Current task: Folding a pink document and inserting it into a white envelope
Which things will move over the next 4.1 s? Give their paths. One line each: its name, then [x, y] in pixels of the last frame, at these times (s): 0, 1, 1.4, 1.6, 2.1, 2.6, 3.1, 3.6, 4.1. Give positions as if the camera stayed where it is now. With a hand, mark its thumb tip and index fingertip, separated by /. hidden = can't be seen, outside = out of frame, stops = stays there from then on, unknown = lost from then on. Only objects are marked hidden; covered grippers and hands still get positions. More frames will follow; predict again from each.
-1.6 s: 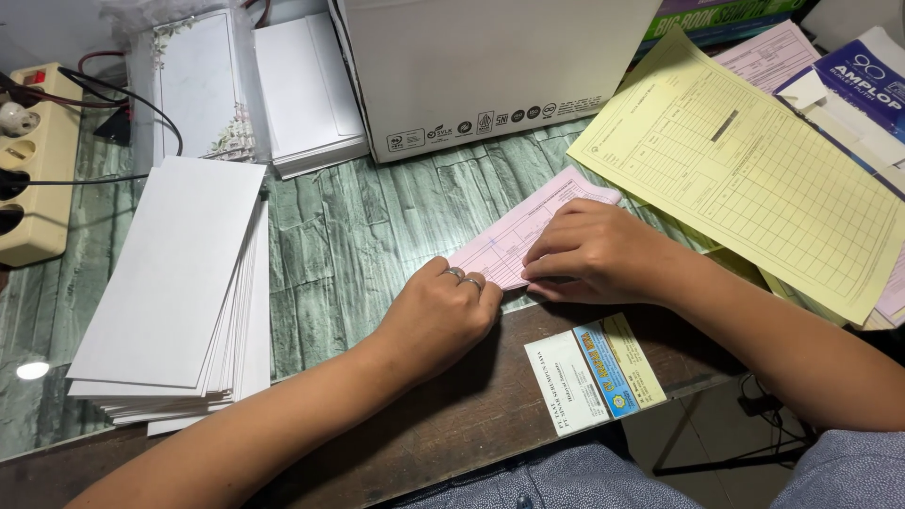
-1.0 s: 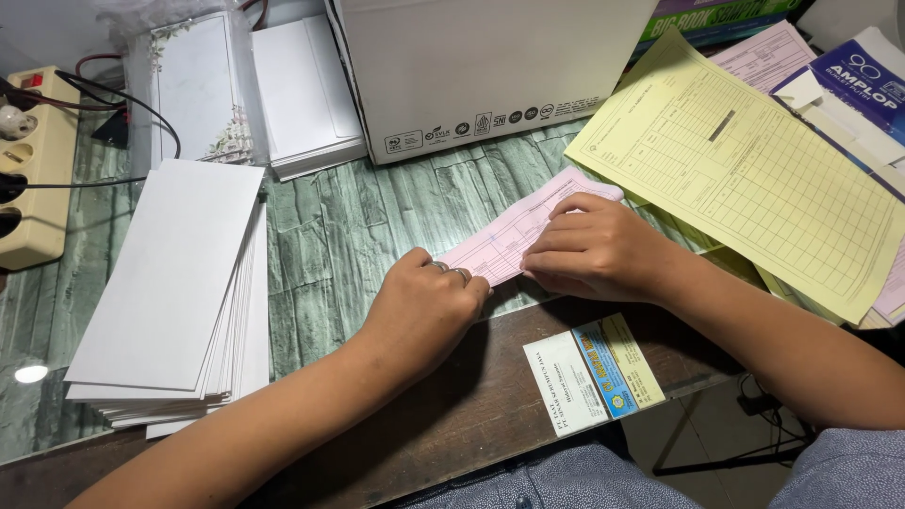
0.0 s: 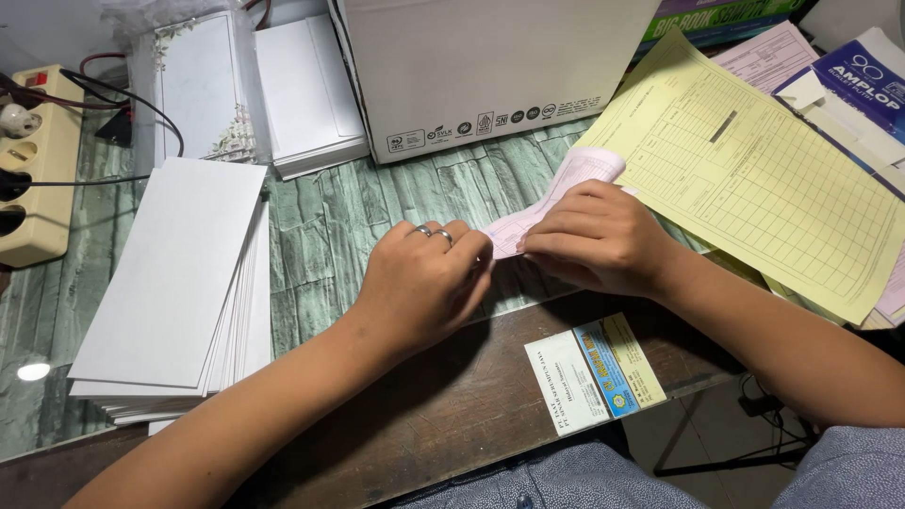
folded pink form: [523, 223] [495, 214] [493, 213] [495, 220] [500, 250] [475, 352] stops
left hand: [487, 264]/[474, 262] [449, 200]/[444, 201] [437, 190]/[436, 189] [433, 192]/[434, 189] [442, 238]/[444, 224] [497, 290]/[498, 288] stops
right hand: [533, 248]/[527, 249] [564, 192]/[560, 195] [583, 169]/[578, 179] [590, 167]/[583, 183] [574, 190]/[575, 211] [528, 265]/[536, 280] [539, 259]/[548, 279] [544, 257]/[556, 278] [537, 265]/[534, 272]

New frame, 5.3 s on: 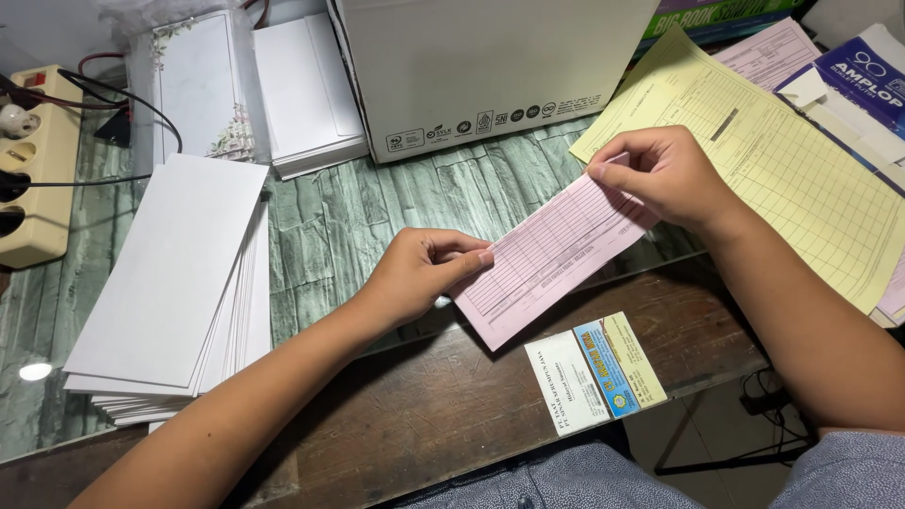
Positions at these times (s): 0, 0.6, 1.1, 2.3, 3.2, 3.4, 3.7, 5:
folded pink form: [556, 249] [565, 202] [546, 232] [531, 220] [511, 223] stops
left hand: [487, 259]/[496, 247] [454, 218]/[462, 201] [474, 235]/[478, 225] [438, 200]/[431, 204] [510, 295]/[492, 222] [512, 298]/[492, 224] [513, 297]/[491, 219] [300, 148]/[300, 160]
right hand: [591, 184]/[583, 180] [628, 126]/[625, 126] [587, 160]/[583, 159] [585, 164]/[577, 135] [530, 243]/[528, 195] [524, 261]/[511, 201] [525, 257]/[524, 191] [534, 243]/[533, 184]

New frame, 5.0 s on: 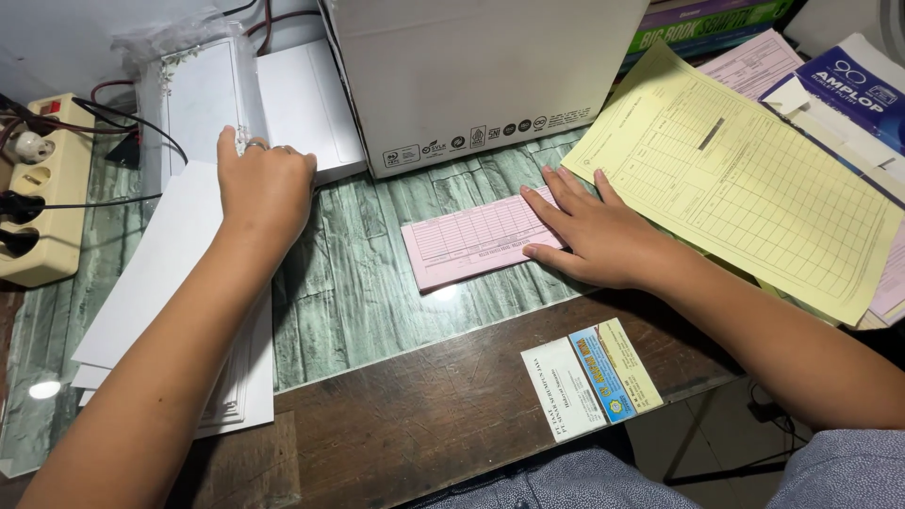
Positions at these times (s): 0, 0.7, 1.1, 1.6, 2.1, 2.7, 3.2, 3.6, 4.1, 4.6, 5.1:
folded pink form: [498, 235] [498, 235] [500, 236] [520, 221] [535, 210] [555, 238] [532, 235] [533, 237] [548, 258] [553, 260] [544, 266]
white envelope: [308, 107] [311, 111] [325, 165] [424, 295] [423, 294] [456, 292] [488, 309] [482, 312] [479, 311] stops
left hand: [300, 166]/[300, 178] [294, 180]/[303, 184] [342, 281]/[349, 279] [411, 312]/[402, 301] [418, 315]/[442, 263] [476, 319]/[496, 264] [523, 336]/[521, 287] [520, 346]/[506, 292] [515, 343]/[503, 294] [517, 341]/[497, 305] [504, 321]/[504, 300]
right hand: [527, 252]/[524, 195] [526, 256]/[527, 194] [526, 257]/[507, 225] [536, 255]/[534, 195] [537, 251]/[549, 174] [558, 221]/[526, 177] [542, 228]/[517, 212] [542, 231]/[516, 218] [557, 241]/[533, 237] [555, 244]/[537, 245] [547, 258]/[515, 242]

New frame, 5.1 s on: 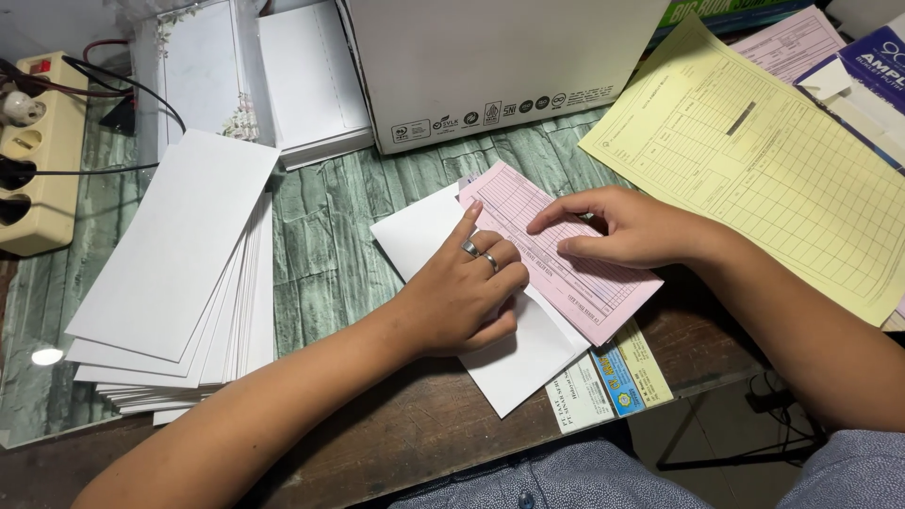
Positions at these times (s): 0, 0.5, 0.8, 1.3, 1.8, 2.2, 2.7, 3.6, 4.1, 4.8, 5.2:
folded pink form: [557, 252] [548, 242] [521, 226] [499, 203] [500, 193] [495, 219] [489, 211] [471, 210] [459, 236] hidden hidden
white envelope: [486, 298] [485, 296] [477, 283] [468, 270] [471, 267] [472, 269] [465, 259] [456, 247] [455, 257] [497, 294] [479, 272]
left hand: [514, 308]/[514, 286] [514, 304]/[514, 288] [503, 286]/[506, 269] [499, 273]/[501, 259] [497, 268]/[500, 252] [502, 266]/[502, 249] [499, 248]/[496, 235] [494, 240]/[489, 227] [496, 246]/[491, 238] [527, 300]/[529, 287] [510, 271]/[512, 257]
right hand: [562, 243]/[529, 226] [553, 239]/[522, 174] [554, 235]/[551, 136] [550, 225]/[536, 164] [553, 206]/[547, 149] [545, 223]/[527, 182] [558, 207]/[541, 170] [555, 217]/[537, 192] [553, 255]/[528, 239] [536, 260]/[502, 244] [546, 251]/[512, 229]

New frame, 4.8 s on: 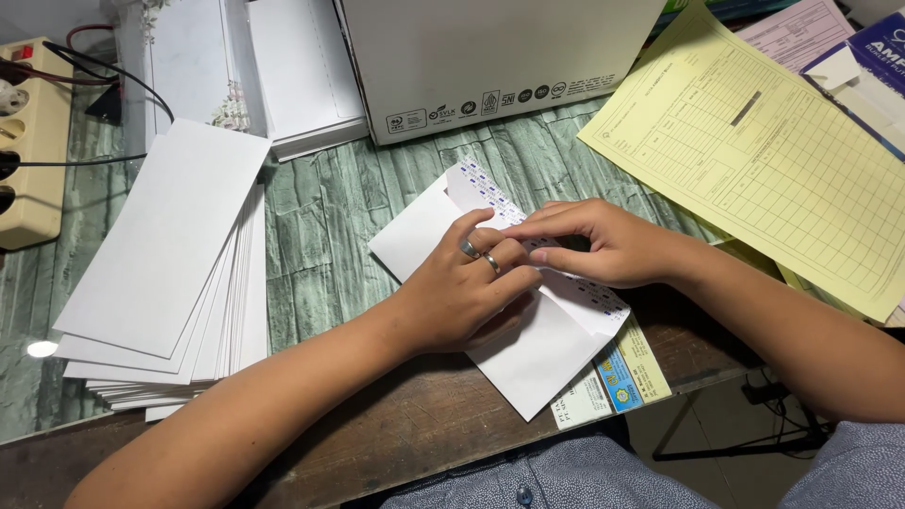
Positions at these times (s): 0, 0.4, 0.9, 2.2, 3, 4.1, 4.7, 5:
white envelope: [495, 290] [477, 268] [467, 257] [458, 251] [469, 240] [472, 234] [485, 250] [497, 250]
left hand: [526, 296]/[527, 283] [509, 267]/[510, 252] [498, 247]/[497, 235] [489, 235]/[491, 223] [520, 282]/[522, 232] [517, 275]/[496, 207] [503, 272]/[511, 224] [479, 270]/[501, 250]
right hand: [535, 255]/[500, 239] [545, 246]/[510, 223] [541, 240]/[509, 208] [541, 237]/[522, 228] [553, 211]/[540, 173] [559, 198]/[545, 188] [561, 185]/[545, 197] [556, 205]/[541, 202]

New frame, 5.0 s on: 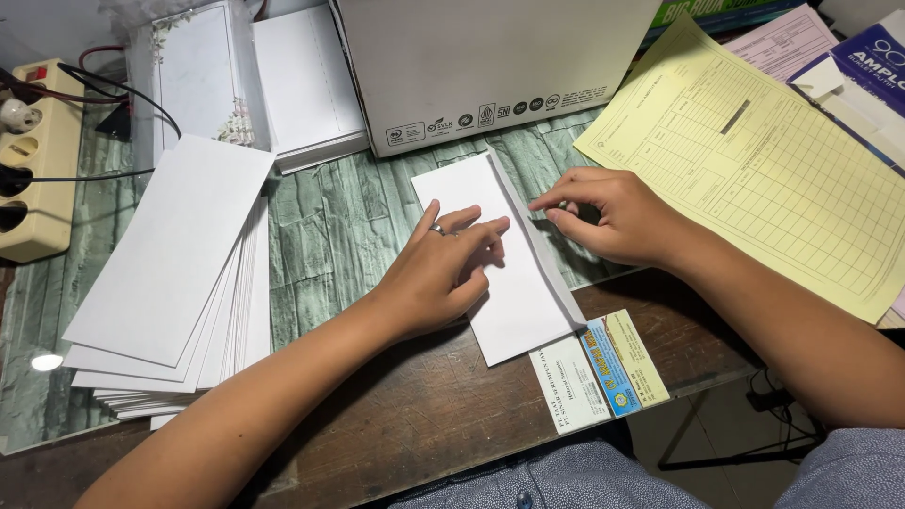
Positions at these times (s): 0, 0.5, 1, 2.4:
white envelope: [495, 257] [487, 274] [489, 273] [476, 187]
left hand: [478, 277]/[499, 257] [506, 272]/[502, 247] [544, 378]/[540, 295] [372, 144]/[336, 54]
right hand: [551, 213]/[537, 210] [531, 269]/[508, 257] [547, 249]/[536, 251] [571, 187]/[568, 172]

